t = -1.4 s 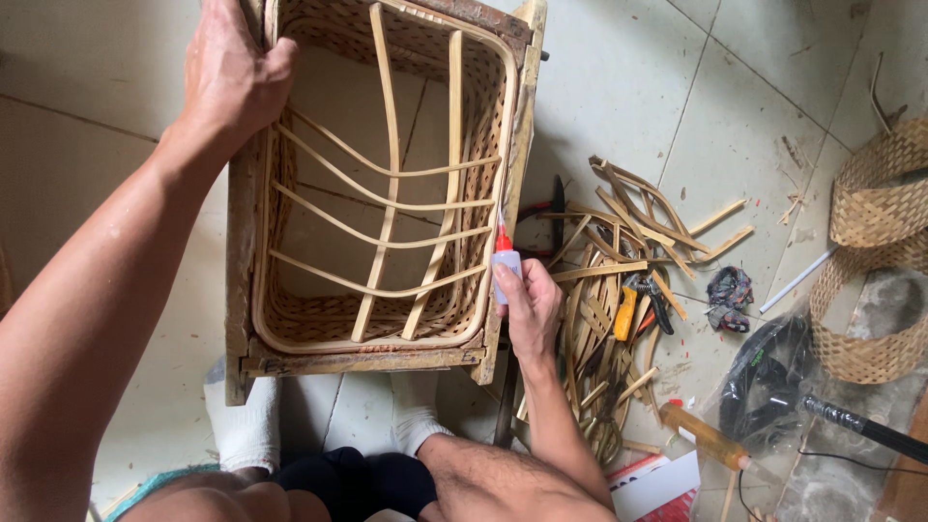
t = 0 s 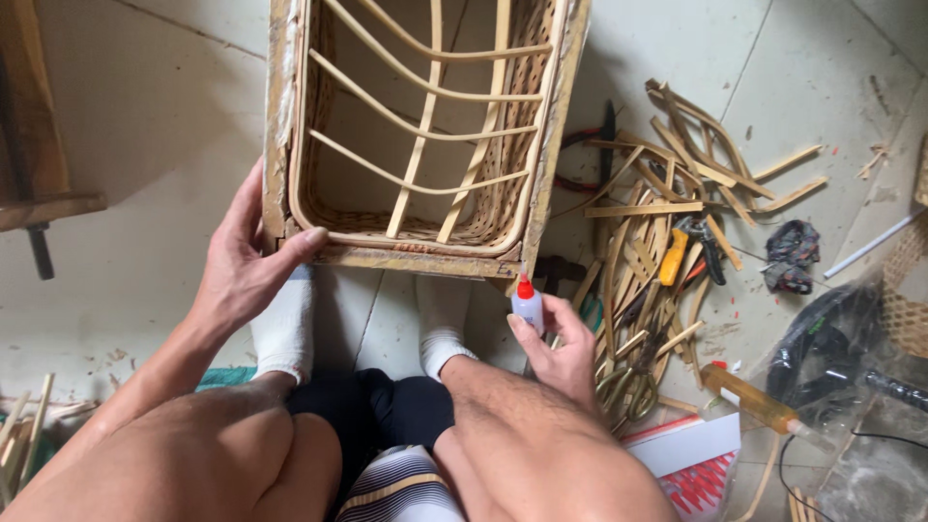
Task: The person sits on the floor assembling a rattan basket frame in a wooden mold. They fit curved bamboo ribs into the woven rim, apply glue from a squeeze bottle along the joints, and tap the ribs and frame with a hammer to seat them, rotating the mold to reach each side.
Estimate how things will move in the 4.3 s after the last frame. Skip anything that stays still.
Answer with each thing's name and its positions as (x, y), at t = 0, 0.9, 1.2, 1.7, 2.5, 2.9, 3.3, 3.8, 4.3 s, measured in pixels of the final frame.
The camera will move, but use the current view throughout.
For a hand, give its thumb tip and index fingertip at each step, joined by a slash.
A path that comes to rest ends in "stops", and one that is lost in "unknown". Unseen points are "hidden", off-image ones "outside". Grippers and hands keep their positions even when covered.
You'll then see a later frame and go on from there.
wooden mold with rattan basket frame: (423, 109) (425, 113) (430, 99) (433, 82) (432, 62) (434, 53) (437, 58) (430, 40) (426, 36)
small glue bottle with red cap: (526, 307) (539, 267) (498, 256) (467, 250) (429, 244) (406, 240) (413, 159) (310, 98) (298, 75)
left hand: (316, 230)/(273, 150) (326, 237)/(275, 152) (327, 243)/(274, 157) (321, 240)/(276, 161) (323, 239)/(280, 165) (308, 227)/(286, 169) (293, 203)/(284, 164) (293, 198)/(284, 156) (293, 198)/(285, 155)
right hand: (517, 316)/(527, 300) (542, 281)/(543, 245) (507, 271)/(501, 235) (479, 267)/(469, 228) (441, 261)/(430, 224) (414, 257)/(408, 222) (423, 170)/(407, 130) (328, 71)/(285, 62) (309, 41)/(277, 29)

